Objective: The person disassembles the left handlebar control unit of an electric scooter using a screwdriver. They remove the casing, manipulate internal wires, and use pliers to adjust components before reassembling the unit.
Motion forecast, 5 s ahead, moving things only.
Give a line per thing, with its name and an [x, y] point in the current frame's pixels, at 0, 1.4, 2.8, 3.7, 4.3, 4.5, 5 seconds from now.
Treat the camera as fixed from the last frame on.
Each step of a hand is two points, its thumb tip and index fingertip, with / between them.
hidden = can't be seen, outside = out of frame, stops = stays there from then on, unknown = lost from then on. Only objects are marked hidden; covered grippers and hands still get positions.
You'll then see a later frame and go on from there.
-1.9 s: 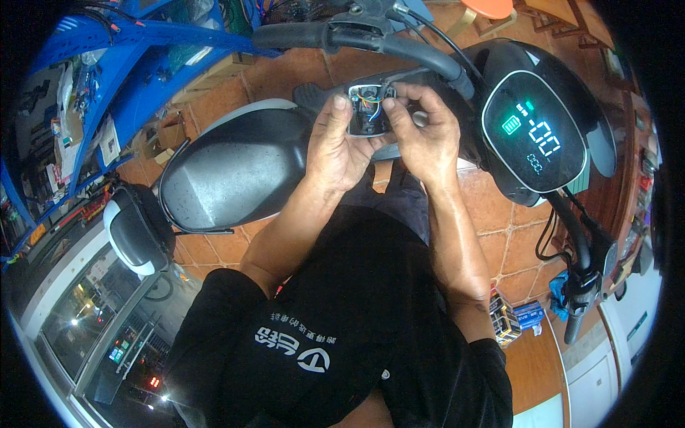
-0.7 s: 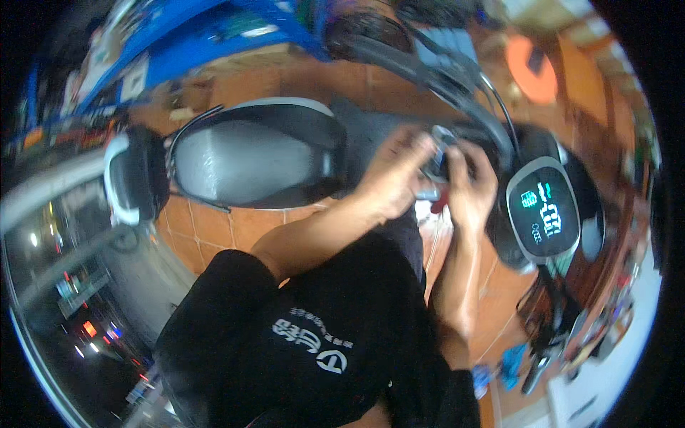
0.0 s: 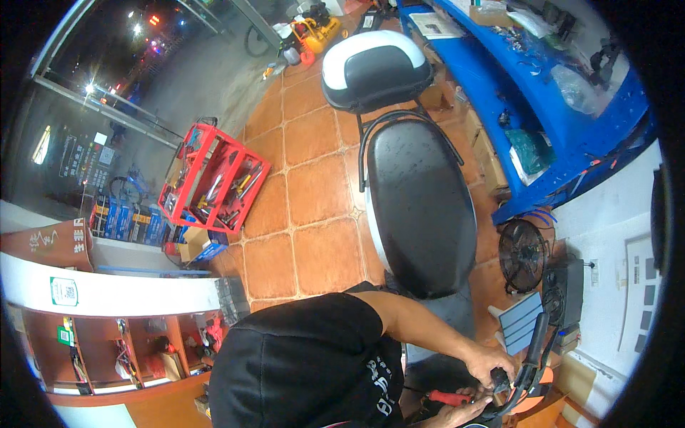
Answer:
black handlebar switch housing with wires: [500, 380] [490, 379] [487, 376] [487, 369] stops
red-handled screwdriver: [444, 397] [458, 387] [461, 391] [431, 362] [420, 352] [432, 325] [434, 325]
left hand: [486, 392]/[508, 383] [475, 383]/[497, 380] [489, 370]/[498, 368] [505, 353]/[501, 362] [476, 315]/[468, 325] [395, 297]/[391, 299] [311, 292]/[310, 289]
right hand: [494, 396]/[491, 381] [487, 394]/[491, 373] [480, 381]/[492, 376] [469, 374]/[487, 381] [424, 358]/[423, 355] [417, 327]/[416, 333] [422, 331]/[423, 335]

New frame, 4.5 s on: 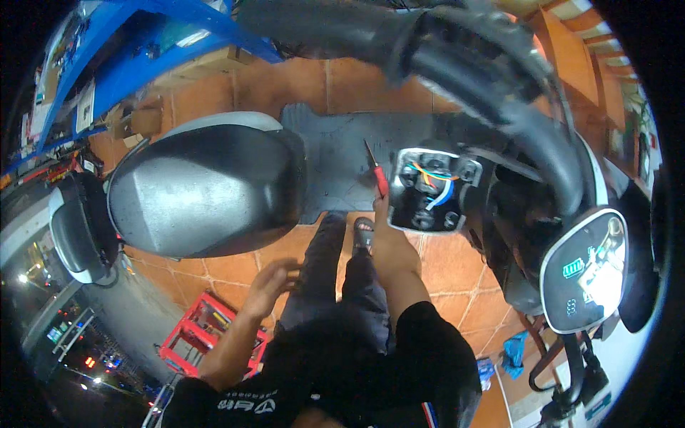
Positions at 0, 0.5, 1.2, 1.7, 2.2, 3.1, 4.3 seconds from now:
left hand: [283, 271]/[296, 263] [295, 325]/[296, 320] [311, 362]/[310, 358] [274, 356]/[275, 354] [241, 355]/[244, 354] [229, 348]/[230, 344] [245, 366]/[247, 362]
right hand: [383, 190]/[392, 191] [390, 184]/[398, 181] [340, 245]/[343, 243] [171, 316]/[173, 312] [176, 349]/[178, 347] [202, 373]/[202, 371] [202, 377]/[202, 377]

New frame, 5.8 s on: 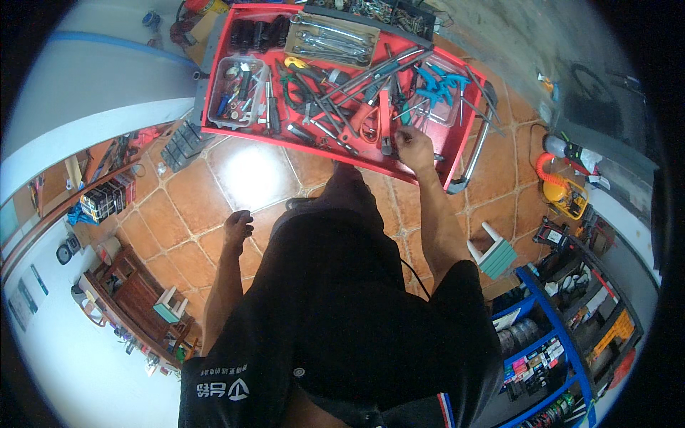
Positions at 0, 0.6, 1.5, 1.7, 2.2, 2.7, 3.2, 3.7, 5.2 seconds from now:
clear-handled screwdriver: hidden hidden [228, 312] [233, 350] [220, 373] [218, 395] [246, 410] stops
left hand: [246, 213]/[248, 213] [257, 224]/[259, 224] [232, 315]/[225, 305] [223, 351]/[225, 344] [224, 378]/[224, 373] [274, 403]/[270, 397] [267, 407]/[264, 404] stops
right hand: [398, 135]/[399, 130] [401, 68]/[400, 60] [217, 308]/[215, 308] [206, 347]/[204, 350] [218, 371]/[219, 376] [227, 396]/[229, 393] [253, 409]/[254, 409] stops

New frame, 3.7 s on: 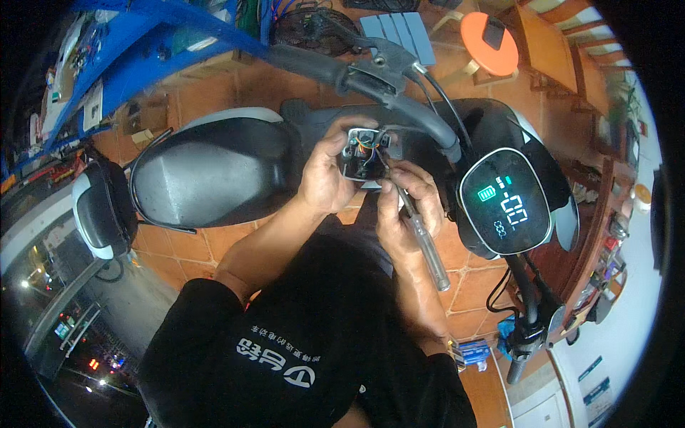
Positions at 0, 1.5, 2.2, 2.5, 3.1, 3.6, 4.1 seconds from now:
clear-handled screwdriver: [416, 225] [408, 230] [431, 204] [426, 209] [424, 210] [423, 216] [404, 240]
left hand: [337, 131]/[370, 121] [335, 144]/[364, 137] [325, 134]/[360, 131] [323, 131]/[361, 130] [324, 131]/[361, 128] [330, 141]/[364, 133] [337, 144]/[365, 139]
right hand: [386, 182]/[396, 173] [380, 180]/[391, 181] [392, 174]/[397, 166] [390, 175]/[397, 169] [386, 177]/[395, 169] [385, 182]/[395, 173] [374, 192]/[385, 191]

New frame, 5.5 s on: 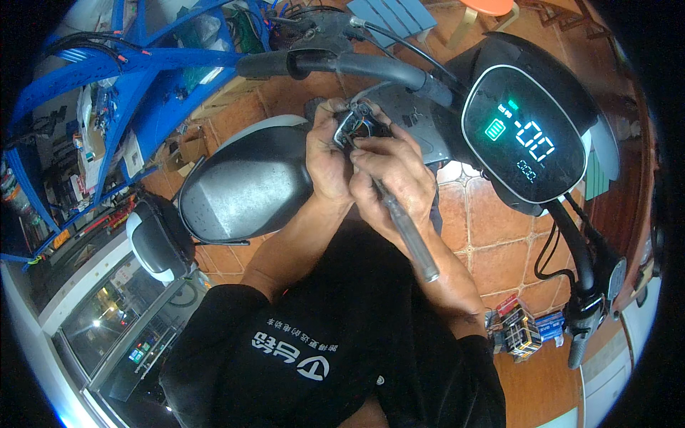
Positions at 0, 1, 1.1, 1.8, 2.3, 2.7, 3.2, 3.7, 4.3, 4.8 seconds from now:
black handlebar switch housing with wires: [360, 128] [358, 136] [366, 136] [373, 130] [375, 131] [375, 134] [384, 134] stops
clear-handled screwdriver: [395, 211] [401, 190] [409, 185] [422, 184] [418, 189] [419, 190] [428, 189] stops
left hand: [324, 119]/[346, 108] [333, 145]/[335, 119] [350, 151]/[343, 123] [367, 154]/[357, 127] [357, 133]/[358, 99] [356, 138]/[367, 99] [364, 141]/[375, 102] stops
right hand: [358, 164]/[360, 159] [358, 174]/[385, 125] [361, 167]/[387, 122] [381, 159]/[402, 116] [376, 163]/[398, 123] [378, 166]/[399, 126] [390, 164]/[407, 126] stops

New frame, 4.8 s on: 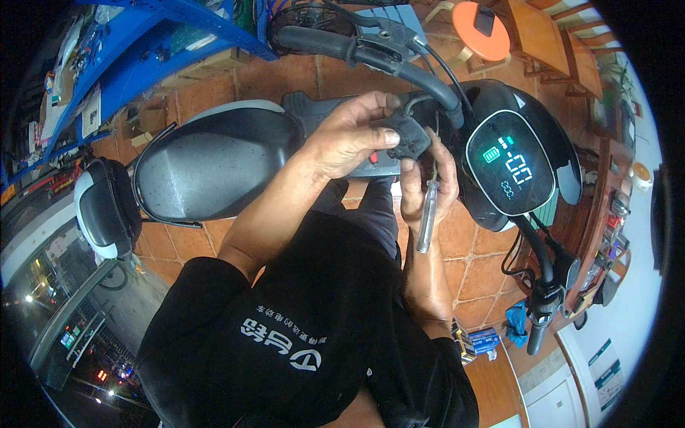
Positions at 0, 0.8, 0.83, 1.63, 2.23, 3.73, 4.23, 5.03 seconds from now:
black handlebar switch housing with wires: [407, 136] [401, 134] [401, 134] [379, 123] [370, 125] [379, 122] [378, 120] [382, 116]
clear-handled screwdriver: [431, 189] [426, 190] [426, 189] [411, 200] [418, 187] [423, 192] [410, 192] [383, 194]
left hand: [393, 139]/[404, 106] [389, 136]/[401, 102] [388, 136]/[400, 101] [334, 93]/[388, 102] [341, 96]/[379, 96] [358, 97]/[391, 99] stops
right hand: [403, 161]/[425, 132] [399, 159]/[422, 133] [399, 159]/[422, 133] [394, 165]/[412, 139] [384, 155]/[396, 143] [392, 147]/[407, 143] [385, 149]/[394, 145] [365, 155]/[378, 140]

